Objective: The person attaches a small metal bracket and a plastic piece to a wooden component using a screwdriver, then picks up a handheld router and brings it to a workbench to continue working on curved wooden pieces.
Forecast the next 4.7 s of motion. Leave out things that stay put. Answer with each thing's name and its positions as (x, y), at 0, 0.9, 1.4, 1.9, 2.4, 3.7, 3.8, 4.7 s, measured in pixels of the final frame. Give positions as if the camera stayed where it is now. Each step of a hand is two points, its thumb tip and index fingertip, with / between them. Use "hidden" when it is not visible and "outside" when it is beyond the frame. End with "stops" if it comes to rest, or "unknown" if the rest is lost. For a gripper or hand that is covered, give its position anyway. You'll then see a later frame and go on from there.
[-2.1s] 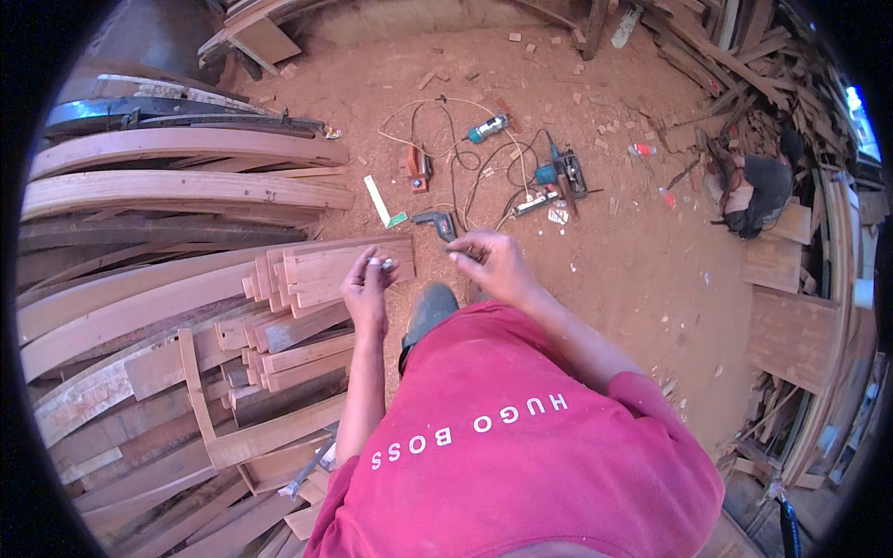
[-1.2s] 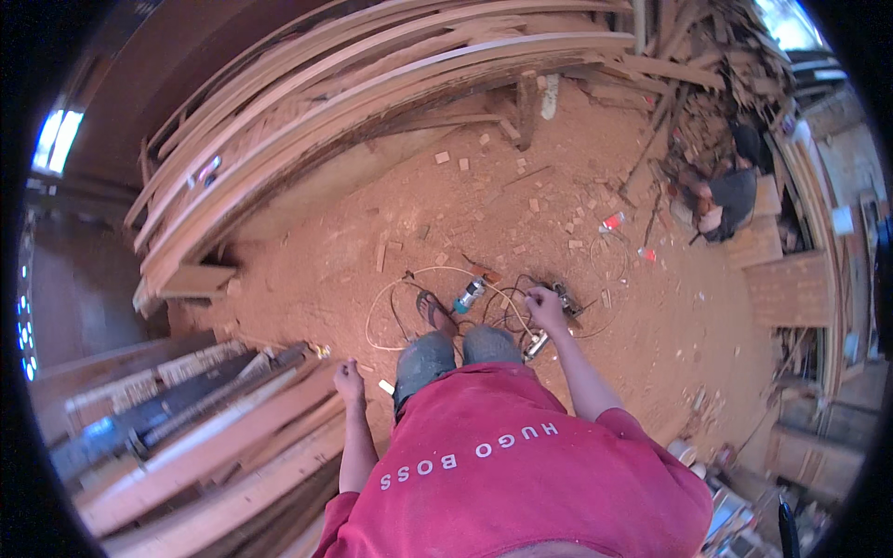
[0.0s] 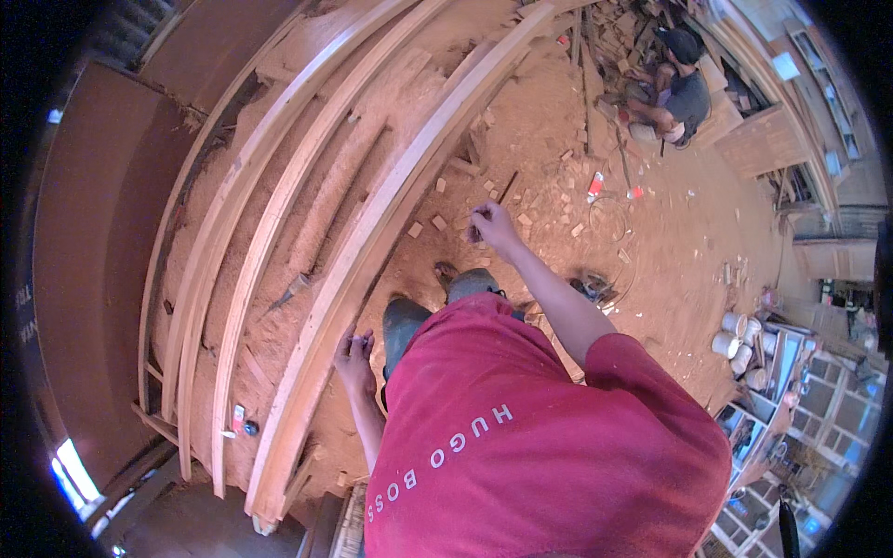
small metal router bit: (364, 339) (355, 275) (343, 265) (331, 255) (348, 256) hidden hidden hidden
black pen: (479, 213) hidden hidden hidden hidden (345, 275) (340, 273) (485, 269)
left hand: (356, 337)/(353, 327) (354, 289)/(357, 279) (340, 278)/(346, 267) (327, 255)/(330, 246) (341, 261)/(340, 252) (332, 275)/(337, 272) (321, 286)/(322, 278) (337, 311)/(326, 289)
right hand: (470, 215)/(472, 216) (360, 272)/(366, 267) (359, 265)/(365, 264) (373, 260)/(380, 253) (354, 263)/(360, 253) (339, 283)/(342, 272) (343, 280)/(345, 270) (474, 270)/(481, 267)

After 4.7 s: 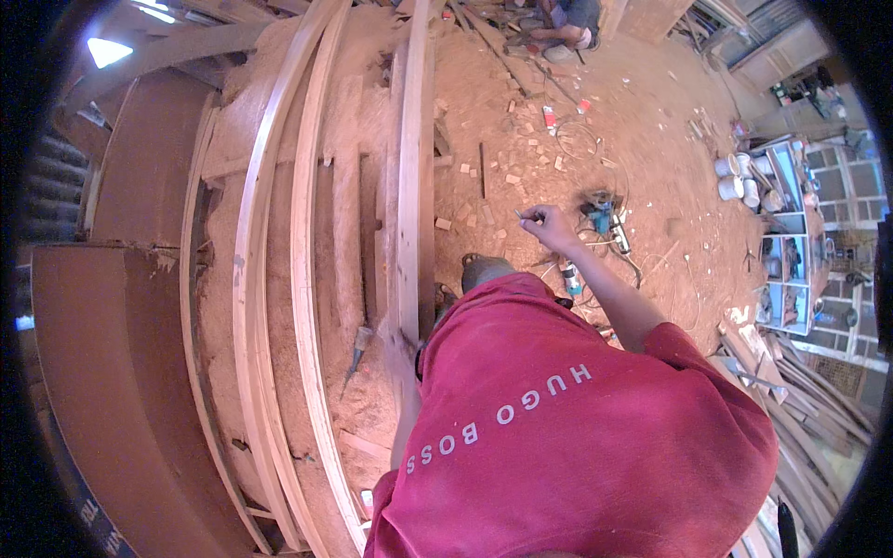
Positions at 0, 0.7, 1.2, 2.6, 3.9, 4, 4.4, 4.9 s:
black pen: (530, 218) (569, 256) (565, 249) (593, 409) (572, 453) (569, 461) (566, 494) (567, 517)
long wooden plank with holes at the end: (410, 195) (417, 195) (423, 181) (424, 255) (406, 326) (415, 329) (435, 371) (443, 407)
left hand: (416, 339)/(394, 326) (431, 315)/(395, 293) (429, 295)/(405, 272) (431, 432)/(409, 428) (443, 487)/(417, 473) (441, 479)/(415, 468) (443, 498)/(417, 486) (442, 508)/(419, 500)
right hand: (523, 223)/(525, 218) (563, 260)/(566, 256) (558, 255)/(561, 252) (590, 411)/(594, 409) (566, 459)/(571, 456) (563, 467)/(568, 463) (558, 498)/(564, 495) (558, 522)/(566, 518)

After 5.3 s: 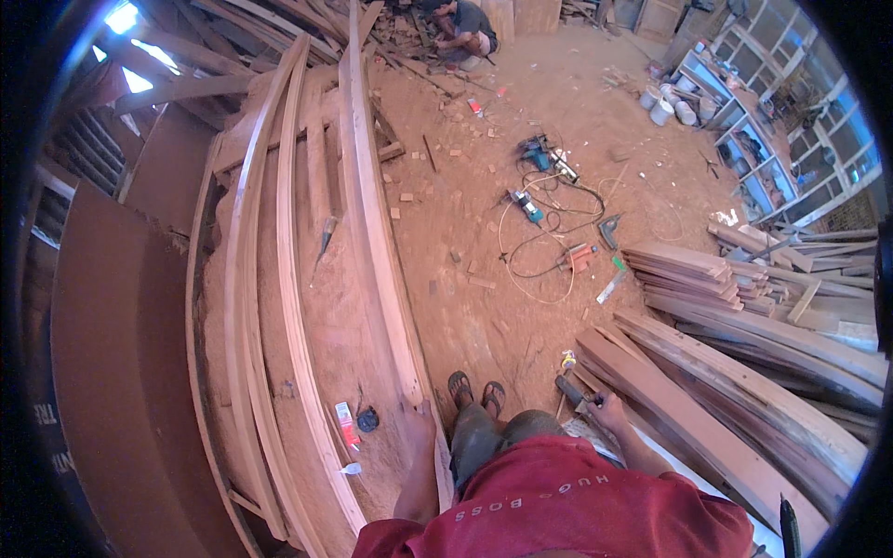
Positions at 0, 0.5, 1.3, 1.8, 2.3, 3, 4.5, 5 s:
small metal router bit: hidden hidden (438, 356) (398, 345) (393, 339) (396, 339) stops
black pen: (596, 399) (567, 392) (455, 357) (417, 346) (415, 340) (416, 343) (422, 339) (421, 338)
long wooden plank with holes at the end: (371, 195) (359, 186) (387, 326) stops
left hand: (425, 401)/(399, 394) (405, 345)/(381, 340) (406, 360)/(394, 350) (397, 354)/(393, 345) (393, 346)/(391, 339) (392, 345)/(385, 336) (396, 341)/(401, 340) (396, 341)/(400, 339)
right hand: (588, 405)/(593, 401) (558, 399)/(560, 395) (438, 362)/(441, 355) (403, 351)/(402, 340) (401, 342)/(401, 338) stops

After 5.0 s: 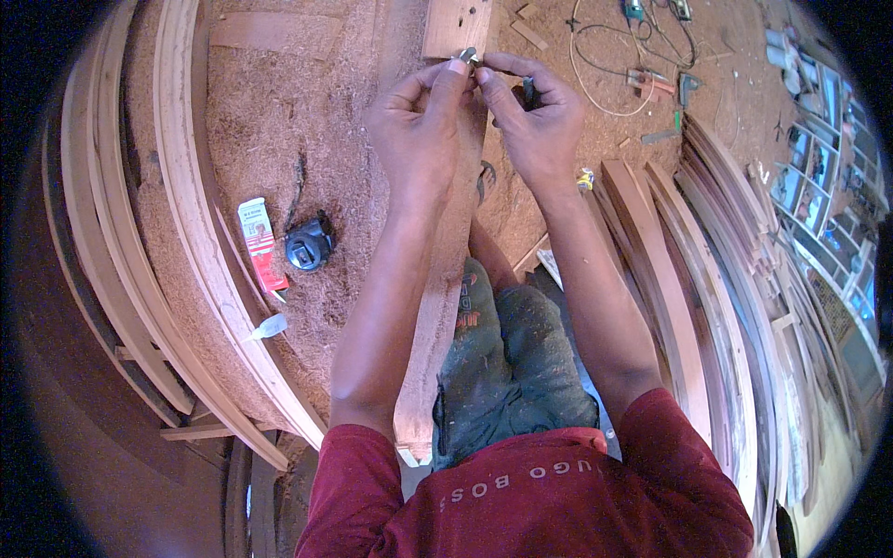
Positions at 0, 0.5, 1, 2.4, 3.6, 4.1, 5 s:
black pen: (526, 89) (523, 86) (523, 86) (537, 189) (532, 265) (529, 262) (524, 264)
right hand: (483, 77)/(487, 65) (483, 68)/(482, 56) (484, 67)/(481, 56) (521, 177)/(515, 179) (523, 261)/(526, 260) stops

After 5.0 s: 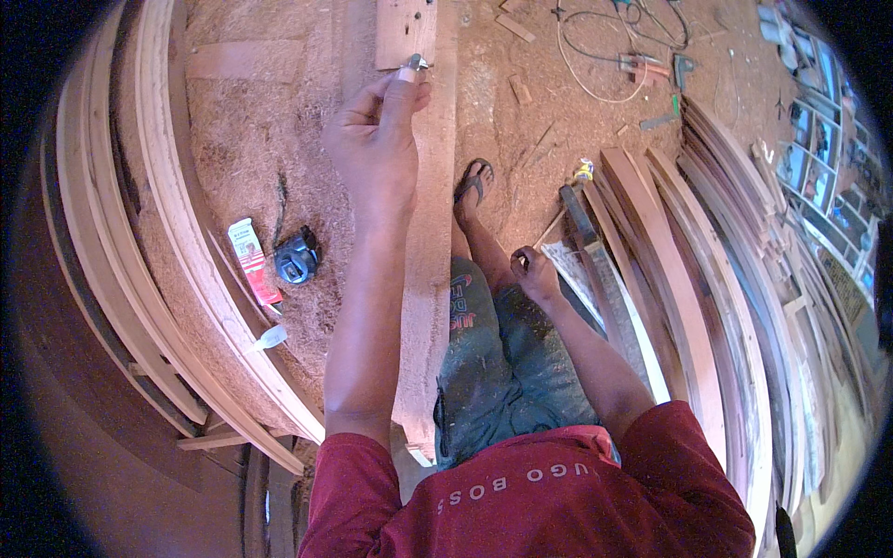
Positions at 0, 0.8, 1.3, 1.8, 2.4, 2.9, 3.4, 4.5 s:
small metal router bit: (416, 63) (414, 64) (412, 63) (416, 63) (406, 112) (412, 146) (422, 147) (440, 358)
black pen: (522, 261) (522, 260) (523, 203) (521, 98) (495, 76) (465, 66) (453, 55) (347, 181)
left hand: (407, 75)/(414, 73) (400, 78)/(409, 74) (400, 71)/(414, 72) (404, 74)/(416, 73) (399, 115)/(407, 106) (402, 152)/(402, 140) (412, 151)/(409, 139) (431, 354)/(431, 344)
right hand: (515, 260)/(518, 258) (514, 260)/(518, 257) (528, 215)/(526, 207) (518, 107)/(502, 85) (459, 79)/(461, 67) (428, 77)/(436, 63) (431, 69)/(437, 54) (336, 213)/(327, 193)

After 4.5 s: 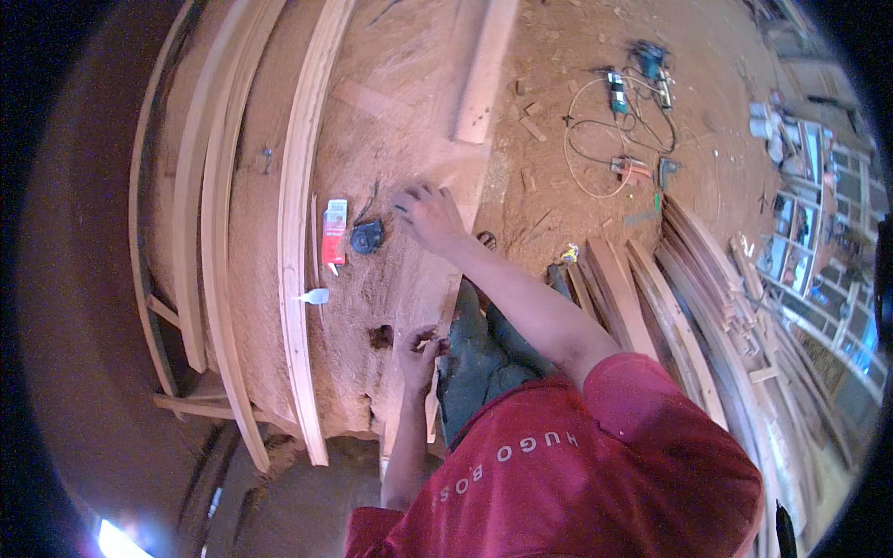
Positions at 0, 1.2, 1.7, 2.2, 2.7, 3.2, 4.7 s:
small metal router bit: (441, 343) hidden hidden hidden hidden (644, 103) hidden
black pen: (400, 209) (369, 223) hidden hidden hidden hidden hidden
teal and silver handheld router: (617, 91) (617, 91) (617, 91) (617, 91) (617, 91) (607, 92) (773, 221)
left hand: (435, 339)/(436, 332) (351, 221)/(354, 225) (363, 227)/(354, 247) (350, 122)/(350, 133) (647, 81)/(653, 95) (627, 82)/(631, 98) (764, 98)/(759, 95)
right hand: (405, 214)/(404, 200) (627, 329)/(626, 323) (709, 220)/(708, 217) (707, 206)/(706, 205) (647, 119)/(649, 120) (606, 100)/(611, 100) (772, 219)/(766, 214)

